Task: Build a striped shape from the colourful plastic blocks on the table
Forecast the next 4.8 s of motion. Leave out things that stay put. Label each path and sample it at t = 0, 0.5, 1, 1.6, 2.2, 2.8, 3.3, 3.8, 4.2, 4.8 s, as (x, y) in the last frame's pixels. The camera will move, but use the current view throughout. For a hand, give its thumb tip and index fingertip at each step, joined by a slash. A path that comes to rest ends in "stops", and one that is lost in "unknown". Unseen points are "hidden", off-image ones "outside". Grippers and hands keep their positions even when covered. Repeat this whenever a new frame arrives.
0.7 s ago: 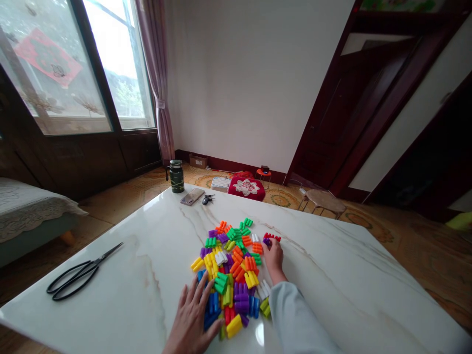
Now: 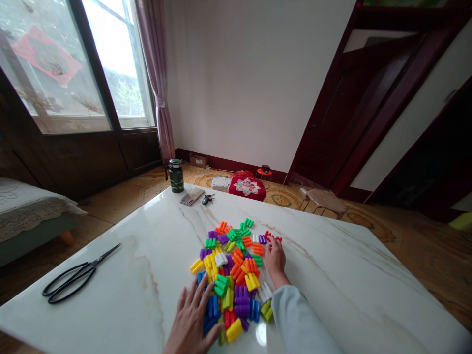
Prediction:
purple plastic block: (263, 239) (266, 249) (269, 259) (269, 259) (272, 263) (268, 246) (267, 240) stops
right hand: (270, 244)/(267, 237) (268, 251)/(266, 253) (270, 239)/(267, 233) (276, 235)/(274, 230) (270, 255)/(269, 252) (270, 248)/(273, 244) (269, 245)/(269, 246) (279, 250)/(275, 247) (281, 264)/(278, 254) (291, 303)/(289, 284)

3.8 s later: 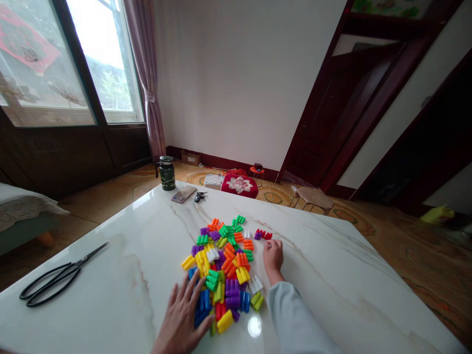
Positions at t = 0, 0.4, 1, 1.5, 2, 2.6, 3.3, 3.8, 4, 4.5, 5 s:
purple plastic block: (232, 287) (232, 287) (232, 287) (234, 282) (260, 242) (266, 245) (267, 239) stops
left hand: (208, 311)/(206, 279) (207, 311)/(206, 278) (209, 294)/(211, 279) (238, 290)/(241, 277) (259, 248)/(265, 239) (271, 253)/(271, 240) (276, 261)/(273, 258) (278, 263)/(272, 247) (280, 266)/(277, 250) (281, 264)/(276, 246) (266, 306)/(272, 305)
right hand: (269, 245)/(266, 242) (271, 258)/(269, 249) (280, 294)/(278, 276) stops

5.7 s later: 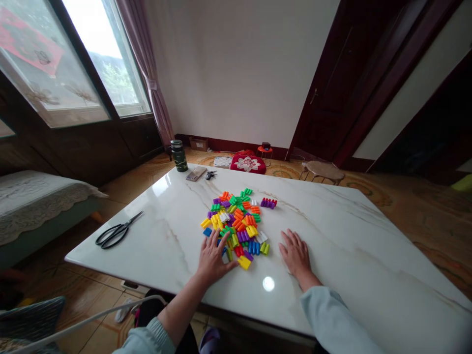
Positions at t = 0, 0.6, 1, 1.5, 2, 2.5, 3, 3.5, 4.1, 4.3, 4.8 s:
purple plastic block: (265, 204) (265, 204) (265, 204) (265, 204) (265, 204) (265, 204) (265, 204) (265, 204) (262, 201) (263, 211) (287, 248)
purple plastic block: (243, 236) hidden hidden hidden (263, 240) (282, 229) (283, 208) (278, 207) stops
right hand: (284, 244)/(283, 233) (239, 231)/(236, 232) (240, 234)/(238, 231) (247, 245)/(245, 238) (268, 237)/(265, 233) (287, 231)/(287, 227) (288, 210)/(285, 206) (286, 209)/(284, 204) (261, 200)/(260, 200) (265, 206)/(263, 208) (305, 243)/(300, 239)

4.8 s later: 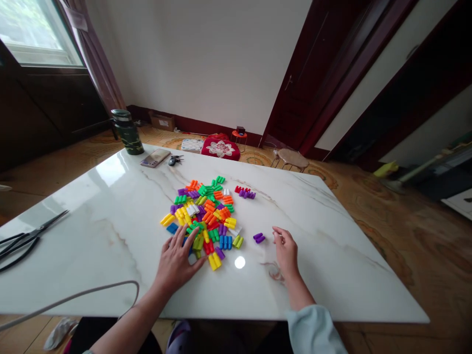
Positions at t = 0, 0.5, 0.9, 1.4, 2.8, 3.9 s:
purple plastic block: (259, 238) (259, 228) (247, 205) (247, 203) (234, 204) (217, 202)
right hand: (276, 232)/(272, 228) (257, 231)/(259, 221) (246, 208)/(250, 203) (242, 204)/(250, 203) (232, 206)/(236, 203) (213, 206)/(216, 203)

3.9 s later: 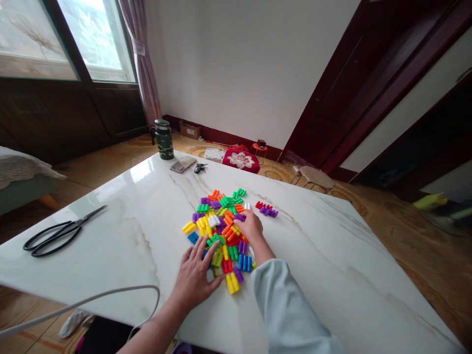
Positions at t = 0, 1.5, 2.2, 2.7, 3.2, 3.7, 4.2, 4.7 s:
purple plastic block: (240, 217) (280, 259) (262, 248) (252, 224) (266, 236) (268, 227) (261, 226) (261, 226)
purple plastic block: hidden (284, 267) (273, 266) (247, 241) (243, 247) stops
left hand: (219, 272)/(220, 242) (220, 270)/(219, 243) (220, 271)/(219, 243) (219, 270)/(220, 242) (219, 272)/(219, 243) (219, 271)/(219, 242) (219, 269)/(219, 242) (224, 255)/(228, 241)
right hand: (236, 221)/(239, 218) (298, 243)/(286, 239) (272, 250)/(271, 244) (247, 225)/(252, 218) (265, 233)/(265, 228) (265, 230)/(267, 222) (275, 248)/(279, 237) (272, 252)/(278, 239)

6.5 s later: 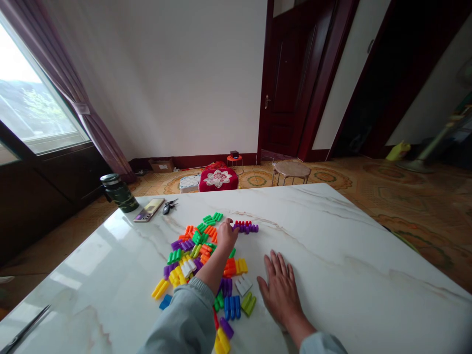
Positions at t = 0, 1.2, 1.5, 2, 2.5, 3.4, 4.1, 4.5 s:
purple plastic block: (187, 245) (187, 245) (187, 245) (187, 245) (187, 245) (192, 244) (221, 237) (238, 234)
left hand: (236, 228)/(233, 223) (249, 230)/(242, 214) (217, 247)/(217, 237) (166, 287)/(170, 276) (208, 296)/(206, 271) (190, 248)/(196, 242) unknown

